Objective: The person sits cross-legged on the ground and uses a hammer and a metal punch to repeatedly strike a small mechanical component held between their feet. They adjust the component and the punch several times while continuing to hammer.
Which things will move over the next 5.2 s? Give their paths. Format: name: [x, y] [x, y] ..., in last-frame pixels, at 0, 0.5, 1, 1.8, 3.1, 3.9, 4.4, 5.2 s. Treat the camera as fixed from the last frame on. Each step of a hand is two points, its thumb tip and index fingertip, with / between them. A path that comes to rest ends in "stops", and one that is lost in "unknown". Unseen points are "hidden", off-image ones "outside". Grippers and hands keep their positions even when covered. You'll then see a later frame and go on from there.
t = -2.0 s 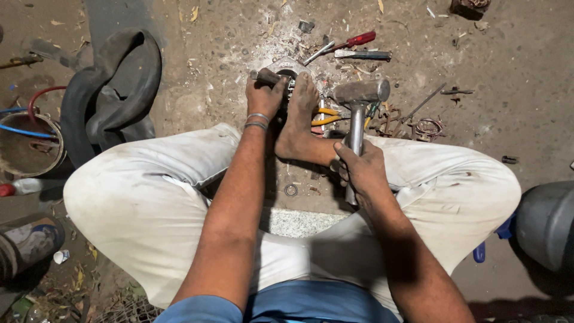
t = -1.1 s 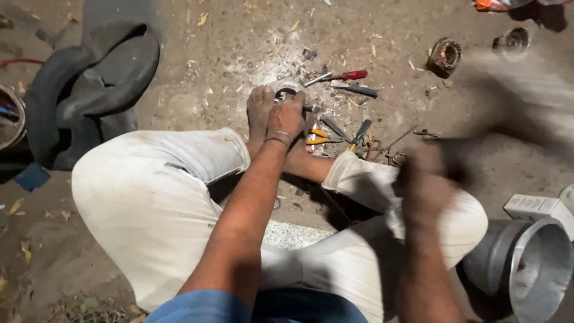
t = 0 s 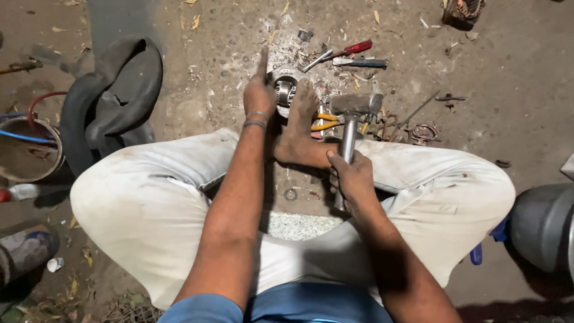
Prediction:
steel-handled hammer: [351, 128] [359, 127] [354, 126] [354, 128] [353, 129] [362, 122] [360, 129] [367, 130]
dark metal punch: [263, 68] [289, 72] [279, 65] [279, 81] [296, 84] [291, 87] [265, 84] [296, 90]
round metal motor housing: [286, 91] [298, 85] [290, 85] [283, 79] stops
left hand: [267, 86]/[266, 61] [289, 87]/[292, 80] [285, 91]/[284, 64] [290, 88]/[283, 84] [302, 86]/[293, 82] [304, 90]/[291, 85] [285, 84]/[276, 96] [305, 94]/[292, 84]
right hand: [329, 153]/[335, 158] [337, 153]/[344, 160] [333, 153]/[340, 161] [333, 155]/[340, 162] [335, 158]/[339, 162] [342, 156]/[347, 155] [338, 155]/[343, 160] [345, 156]/[349, 153]

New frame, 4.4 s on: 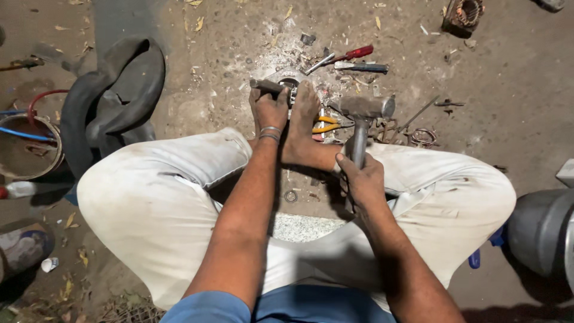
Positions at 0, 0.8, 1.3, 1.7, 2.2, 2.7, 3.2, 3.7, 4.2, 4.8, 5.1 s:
steel-handled hammer: [361, 131] [369, 133] [461, 121] [377, 103] [378, 87] [378, 74] [377, 109] [365, 124] [375, 124] stops
dark metal punch: [267, 86] [298, 92] [302, 95] [307, 90] [295, 78] [296, 75] [278, 39] [288, 74] [289, 62] [276, 16] [269, 68]
round metal motor housing: [288, 88] [288, 88] [288, 88] [288, 88] [288, 88] [288, 88] [288, 88] [294, 77] [298, 78] [292, 78] [292, 78]
left hand: [288, 87]/[278, 98] [307, 97]/[294, 87] [302, 98]/[296, 83] [316, 95]/[306, 83] [306, 85]/[300, 72] [304, 84]/[295, 54] [294, 66]/[276, 34] [290, 87]/[287, 69] [289, 75]/[288, 73] [292, 40]/[286, 32] [291, 74]/[284, 74]
right hand: [339, 157]/[344, 162] [347, 158]/[351, 155] [381, 141]/[382, 140] [346, 136]/[351, 126] unknown

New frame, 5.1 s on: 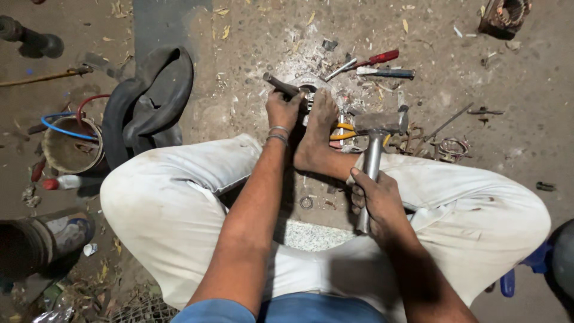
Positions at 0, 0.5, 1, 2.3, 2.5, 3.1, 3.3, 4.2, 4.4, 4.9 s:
steel-handled hammer: [375, 145] [371, 145] [419, 139] [366, 147] [366, 146] [380, 150] [544, 121] [370, 142] [367, 140] [377, 133]
dark metal punch: [282, 86] [293, 92] [317, 98] [271, 92] [278, 92] [316, 99] [319, 99] [263, 86] [263, 74] [307, 74]
round metal motor housing: [306, 98] [306, 98] [306, 98] [306, 98] [306, 98] [306, 98] [306, 98] [306, 98] [306, 98] [314, 86]
left hand: [303, 92]/[297, 91] [308, 92]/[296, 94] [316, 102]/[313, 94] [294, 90]/[287, 95] [299, 92]/[288, 102] [321, 103]/[309, 95] [323, 102]/[310, 97] [285, 88]/[273, 83] [278, 92]/[268, 78] [309, 90]/[302, 86]
right hand: [353, 171]/[357, 182] [350, 171]/[356, 181] [388, 167]/[393, 172] [342, 172]/[347, 179] [344, 173]/[348, 180] [355, 174]/[360, 174] [446, 170]/[453, 172] [345, 169]/[350, 173] [346, 167]/[350, 171] [359, 152]/[362, 161]

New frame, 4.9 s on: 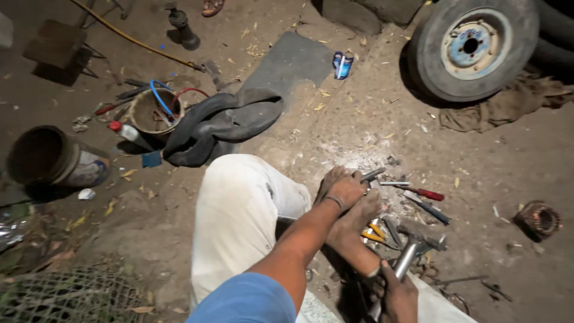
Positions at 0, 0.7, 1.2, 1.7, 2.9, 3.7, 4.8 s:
steel-handled hammer: [408, 256] [400, 255] [405, 263] [400, 257] [397, 256] outside [401, 255]
dark metal punch: [370, 175] [370, 181] [339, 166] [335, 175] [352, 187] [367, 200] [338, 180]
round metal motor housing: [369, 187] [360, 191] [357, 191] stops
left hand: [366, 188]/[361, 181] [366, 181]/[372, 162] [359, 178]/[346, 179] [353, 186]/[346, 181] [362, 194]/[348, 176] [362, 200]/[363, 193] [353, 187]/[345, 178]
right hand: [385, 263]/[382, 271] [373, 268]/[374, 277] [376, 273]/[377, 281] [373, 270]/[373, 278] [370, 270]/[371, 278] [467, 314]/outside [372, 267]/[374, 275]

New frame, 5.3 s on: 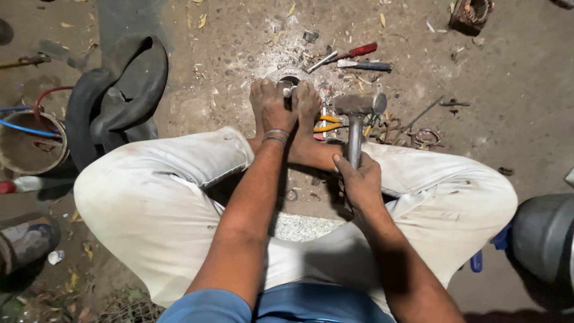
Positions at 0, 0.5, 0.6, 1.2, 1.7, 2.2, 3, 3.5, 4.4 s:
steel-handled hammer: [356, 128] [548, 171] [532, 150] [364, 123] [360, 122] [362, 122] [366, 122] [348, 125] [357, 119]
dark metal punch: [286, 92] [303, 96] [304, 96] [264, 91] [275, 92] [296, 96] [281, 91] [271, 70] [290, 63]
left hand: [295, 94]/[284, 87] [297, 99]/[297, 89] [296, 97]/[296, 88] [282, 86]/[277, 92] [290, 90]/[271, 83] [296, 98]/[291, 90] [282, 92]/[274, 87] [277, 93]/[280, 74] [293, 67]/[286, 68]
right hand: [336, 157]/[342, 161] [471, 151]/[463, 151] [418, 145]/[417, 146] [337, 150]/[341, 153] [336, 149]/[342, 155] [340, 151]/[346, 152] [343, 154]/[349, 159] [328, 153]/[334, 158] [338, 143]/[343, 148]

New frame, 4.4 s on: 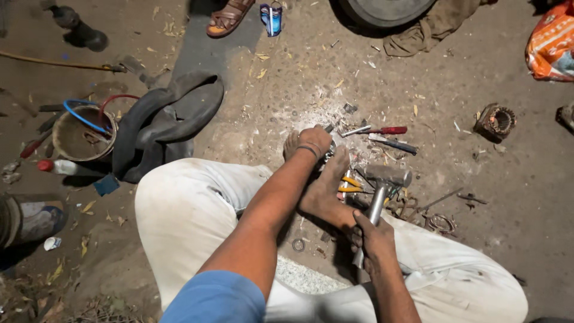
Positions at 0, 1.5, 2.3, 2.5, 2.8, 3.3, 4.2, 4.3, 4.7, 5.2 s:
steel-handled hammer: [379, 197] [375, 201] [447, 211] [537, 300] [368, 188] [371, 199] [378, 199] [377, 197] [371, 196] [369, 197]
dark metal punch: [326, 130] [301, 133] [335, 153] [334, 153] [327, 146] [307, 127] [322, 130] [322, 128] [320, 131] [321, 134]
left hand: [328, 134]/[322, 133] [318, 142]/[311, 140] [332, 159]/[333, 149] [330, 159]/[332, 148] [330, 152]/[324, 140] [308, 151]/[311, 139] [319, 139]/[320, 135] [319, 140]/[321, 136] [317, 140]/[315, 137] [312, 144]/[320, 128]
right hand: [357, 214]/[360, 220] [351, 220]/[353, 225] [401, 226]/[403, 231] [431, 227]/[426, 228] [347, 211]/[352, 220] [348, 219]/[352, 227] [354, 219]/[359, 227] [354, 219]/[358, 227] [349, 219]/[351, 225] [348, 219]/[348, 223]

